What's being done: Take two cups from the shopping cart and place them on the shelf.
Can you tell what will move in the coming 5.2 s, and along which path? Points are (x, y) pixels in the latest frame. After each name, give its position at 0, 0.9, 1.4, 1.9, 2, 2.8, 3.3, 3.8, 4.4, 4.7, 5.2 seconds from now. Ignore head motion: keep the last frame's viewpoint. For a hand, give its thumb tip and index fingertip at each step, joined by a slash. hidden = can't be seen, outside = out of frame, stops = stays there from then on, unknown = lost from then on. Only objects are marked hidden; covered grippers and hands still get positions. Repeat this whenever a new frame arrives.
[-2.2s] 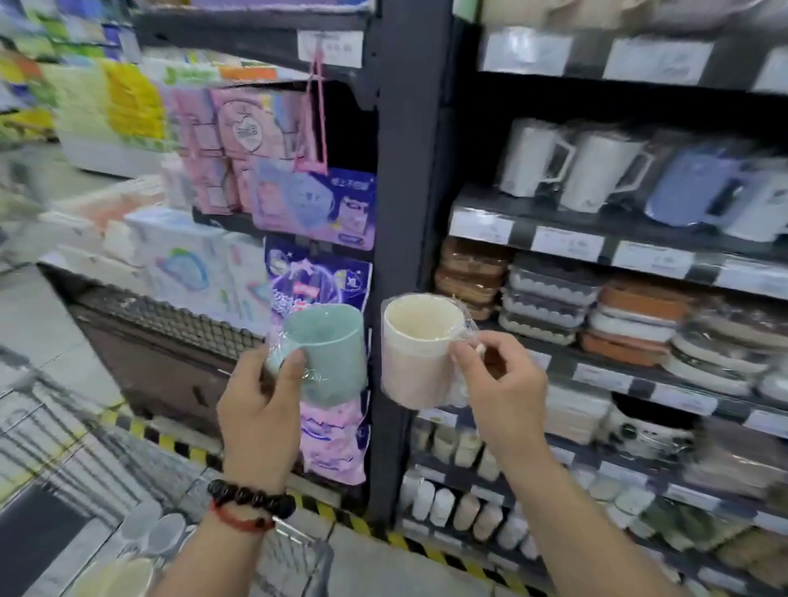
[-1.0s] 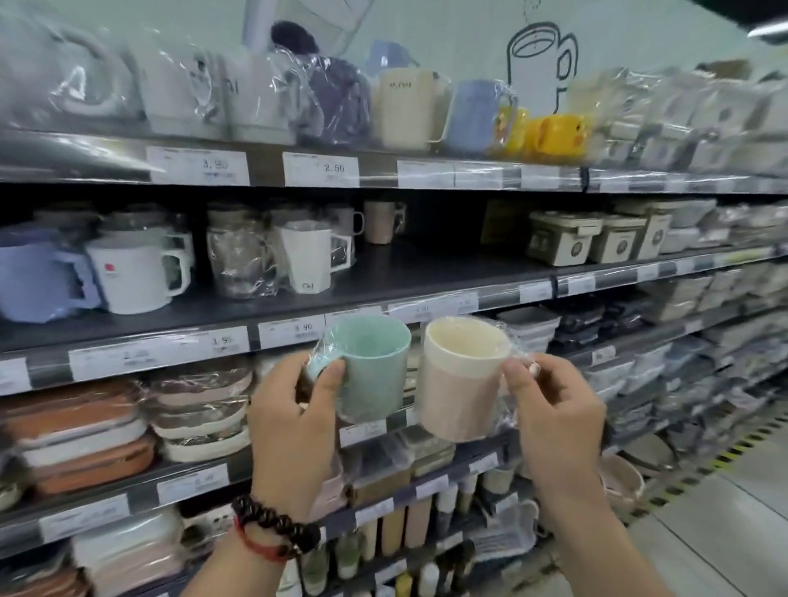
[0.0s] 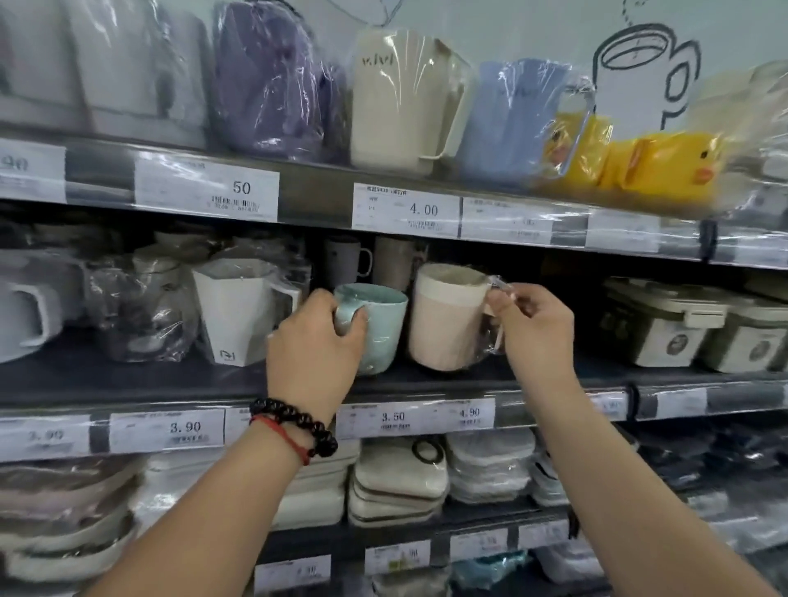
mint green cup: (374, 326) (413, 320) (367, 277) (355, 266) (354, 265) (347, 264) (361, 270) (361, 270) hidden hidden hidden
pink and cream cup: (447, 316) (486, 320) (430, 287) (408, 273) (409, 273) (405, 271) (421, 275) (421, 275) hidden hidden hidden
left hand: (362, 303)/(337, 316) (417, 329)/(359, 265) (382, 295)/(328, 271) (369, 272)/(322, 256) (365, 276)/(318, 255) (362, 275)/(325, 267) (407, 302)/(389, 297) (332, 402)/(306, 369) unknown
right hand: (497, 289)/(496, 290) (497, 323)/(503, 300) (450, 289)/(450, 267) (428, 273)/(431, 262) (426, 274)/(430, 262) (424, 276)/(425, 261) (454, 281)/(451, 280) (378, 381)/(370, 367) unknown

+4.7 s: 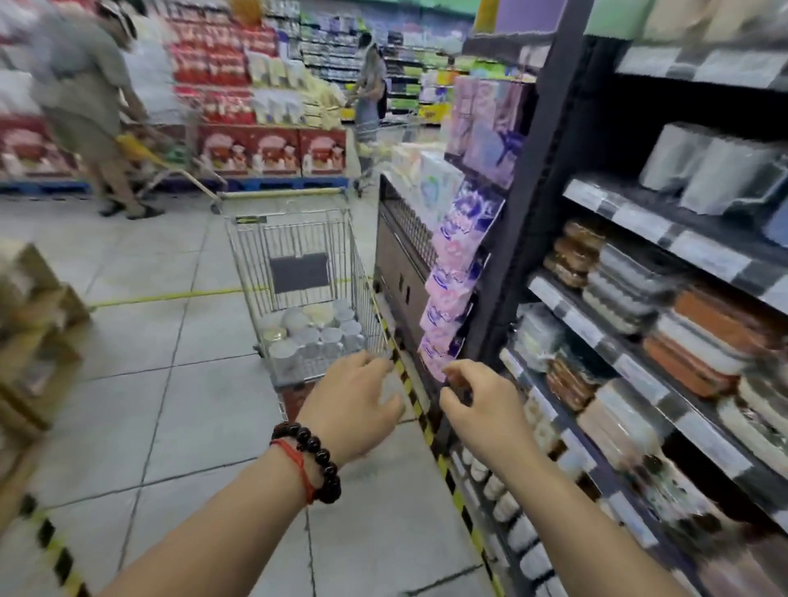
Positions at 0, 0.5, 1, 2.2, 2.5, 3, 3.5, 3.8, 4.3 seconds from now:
plastic-wrapped white cup: (284, 356) (284, 356) (284, 356) (284, 356) (281, 360) (284, 361) (303, 332) (316, 270) (358, 212)
white cup with red logo: (331, 341) (331, 341) (331, 341) (331, 341) (331, 341) (333, 341) (331, 321) (353, 264) (403, 221)
left hand: (400, 387)/(393, 379) (330, 309)/(326, 298) (296, 295)/(292, 292) (310, 350)/(305, 340) (304, 364)/(299, 361) (293, 358)/(287, 364) (297, 331)/(298, 330) (307, 266)/(306, 269) (343, 213)/(339, 210)
right hand: (445, 391)/(439, 372) (359, 311)/(354, 300) (316, 295)/(314, 291) (336, 348)/(343, 344) (334, 348)/(338, 348) (325, 349)/(330, 352) (336, 320)/(336, 327) (356, 264)/(356, 266) (404, 224)/(407, 228)

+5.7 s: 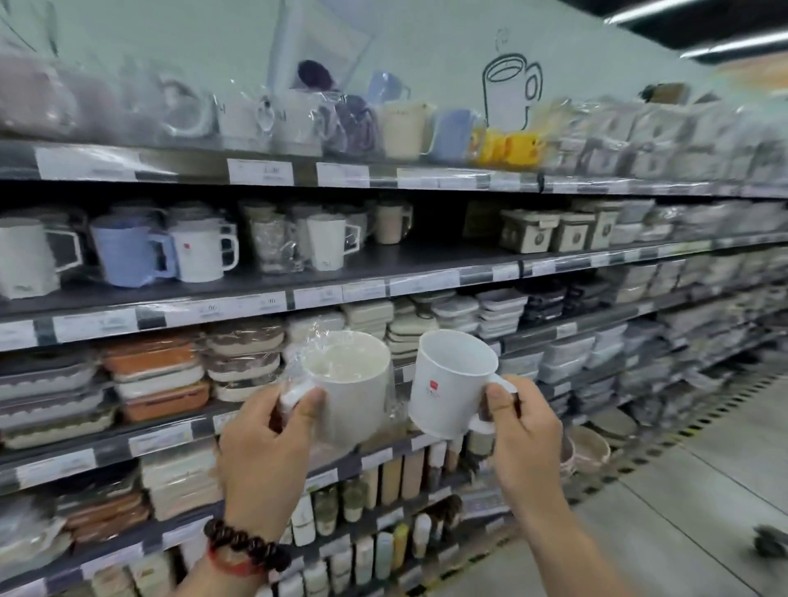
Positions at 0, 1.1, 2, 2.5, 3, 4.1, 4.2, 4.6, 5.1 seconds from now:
plastic-wrapped white cup: (346, 385) (421, 230) (427, 229) (387, 238) (368, 232) stops
white cup with red logo: (451, 383) (468, 228) (452, 235) (425, 233) (409, 230) (408, 229) (411, 229) (435, 219) hidden
left hand: (317, 387)/(298, 419) (406, 221)/(405, 231) (435, 238)/(433, 227) (404, 235)/(370, 220) (385, 232)/(348, 217) (383, 232)/(362, 223) (391, 229)/(373, 221) (414, 264)/(399, 254) (317, 393)/(296, 398)
right hand: (496, 381)/(482, 392) (486, 220)/(481, 227) (462, 225)/(460, 233) (433, 225)/(431, 230) (417, 223)/(416, 226) (421, 223)/(419, 221) (428, 223)/(427, 217) (427, 246)/(421, 242) (325, 372)/(315, 375)

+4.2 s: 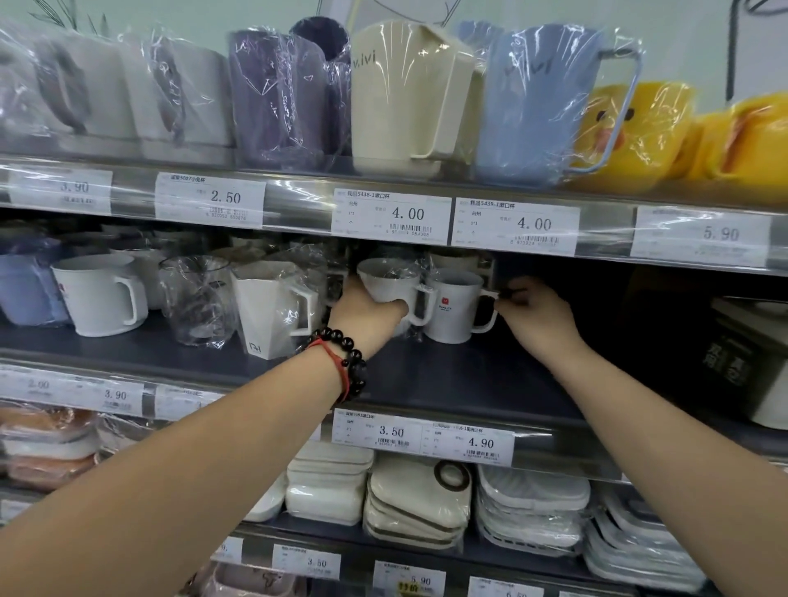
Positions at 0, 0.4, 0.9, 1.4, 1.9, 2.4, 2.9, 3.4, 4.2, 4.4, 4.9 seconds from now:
white cup with red logo: (453, 306) (455, 289) stops
left hand: (399, 303)/(380, 281) (370, 401)/(361, 365) outside unknown
right hand: (497, 300)/(505, 286) (421, 365)/(411, 353) outside/(37, 594) unknown

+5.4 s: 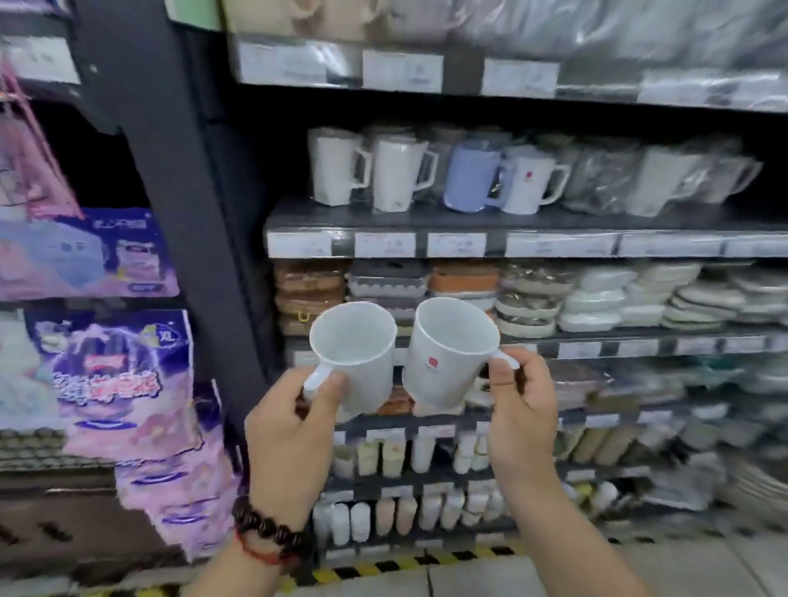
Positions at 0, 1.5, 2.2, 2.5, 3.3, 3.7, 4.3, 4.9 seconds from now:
white cup with red logo: (353, 354) outside (773, 181) (782, 179) (762, 182) (749, 179) (746, 179) (787, 175)
white cup with red logo: (449, 352) outside (783, 189) (783, 187) (770, 184) (766, 183) (771, 182) outside
left hand: (335, 373)/(339, 388) (779, 183)/(771, 194) (762, 180)/(754, 190) outside/(779, 185) (759, 189)/(743, 134) (747, 186)/(732, 133) (736, 188)/(719, 143) (744, 231)/(724, 218)
right hand: (500, 351)/(489, 353) outside outside outside (778, 174)/(784, 177) (773, 174)/(778, 177) (776, 173)/(778, 175) (782, 219)/(767, 218)

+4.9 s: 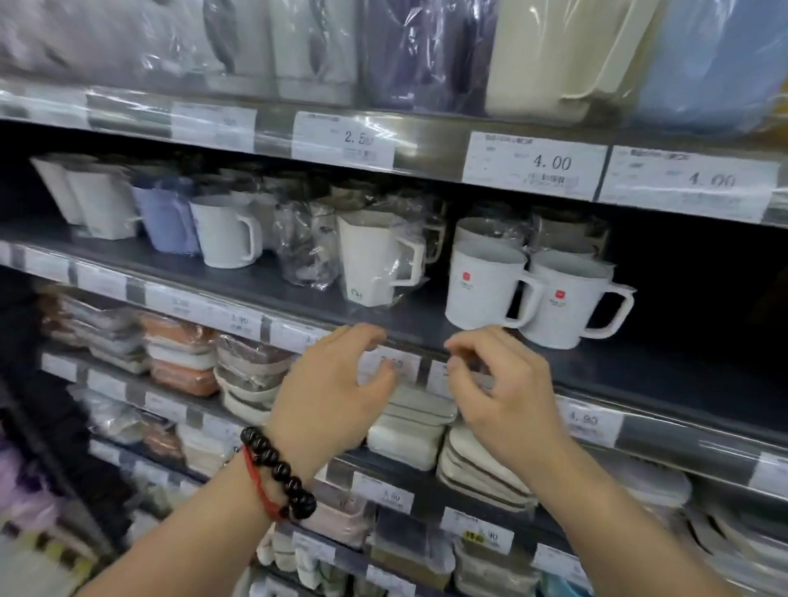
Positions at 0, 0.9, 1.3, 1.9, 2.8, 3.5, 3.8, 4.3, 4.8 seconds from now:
left hand: (390, 359)/(388, 330) outside outside outside outside outside outside outside outside
right hand: (454, 356)/(444, 350) outside outside outside outside outside outside outside outside

